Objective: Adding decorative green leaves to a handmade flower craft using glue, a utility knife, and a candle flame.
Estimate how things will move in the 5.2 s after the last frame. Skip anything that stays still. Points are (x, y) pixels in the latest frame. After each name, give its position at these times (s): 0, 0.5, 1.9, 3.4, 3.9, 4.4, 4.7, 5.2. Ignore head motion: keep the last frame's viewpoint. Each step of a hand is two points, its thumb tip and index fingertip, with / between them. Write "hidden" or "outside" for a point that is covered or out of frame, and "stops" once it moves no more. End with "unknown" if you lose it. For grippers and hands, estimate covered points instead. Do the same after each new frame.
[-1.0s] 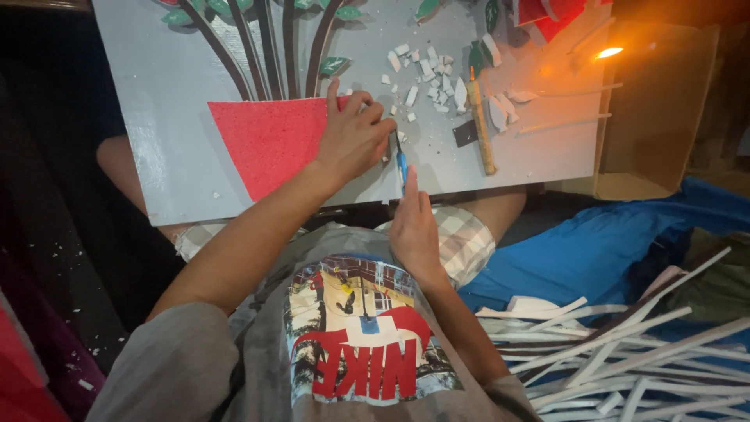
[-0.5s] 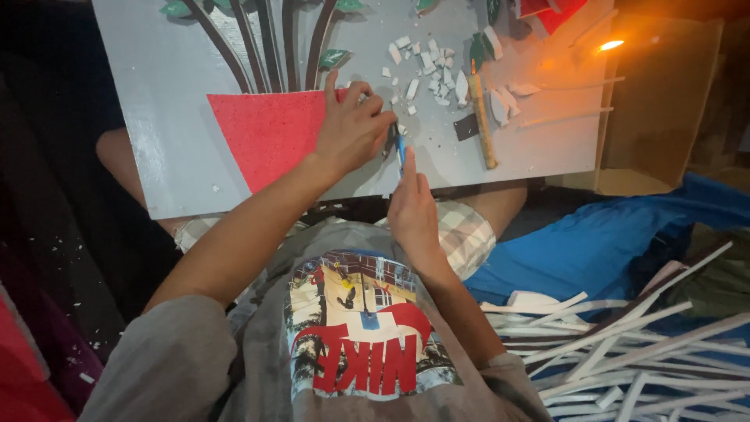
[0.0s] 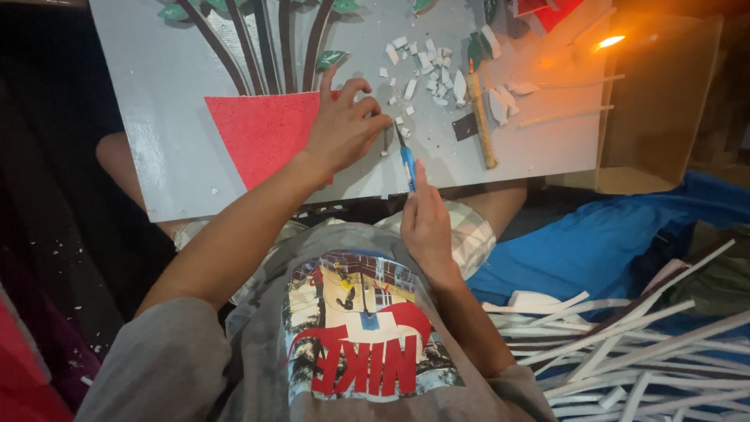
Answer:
blue utility knife: (407, 162) (401, 161) (423, 133) (420, 137) (419, 135) (418, 136) (420, 136) (415, 127)
left hand: (378, 121)/(382, 122) (371, 124)/(378, 124) (283, 61)/(293, 46) (286, 60)/(296, 49) (289, 61)/(296, 49) (284, 59)/(297, 46) (285, 49)/(295, 37) (324, 150)/(323, 135)
right hand: (412, 199)/(418, 163) (410, 197)/(413, 160) (423, 149)/(428, 135) (421, 149)/(424, 137) (420, 148)/(424, 137) (420, 148)/(422, 137) (423, 149)/(423, 136) (418, 144)/(420, 130)

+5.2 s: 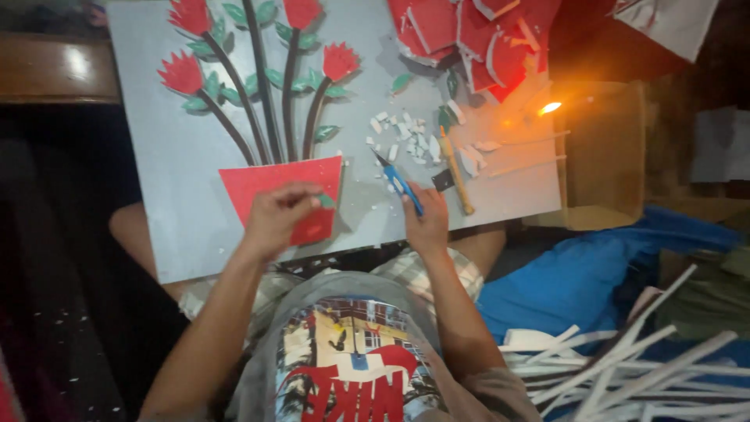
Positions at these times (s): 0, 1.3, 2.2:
blue utility knife: (397, 182) (378, 189) (378, 189)
yellowish glue stick: (456, 172) (418, 235) (367, 218)
small green foam leaf: (326, 202) (365, 205) (349, 181)
left hand: (321, 207)/(320, 194) (355, 209)/(355, 186) (338, 189)/(346, 162)
right hand: (403, 197)/(404, 185) (415, 225)/(407, 204) (359, 227)/(359, 184)

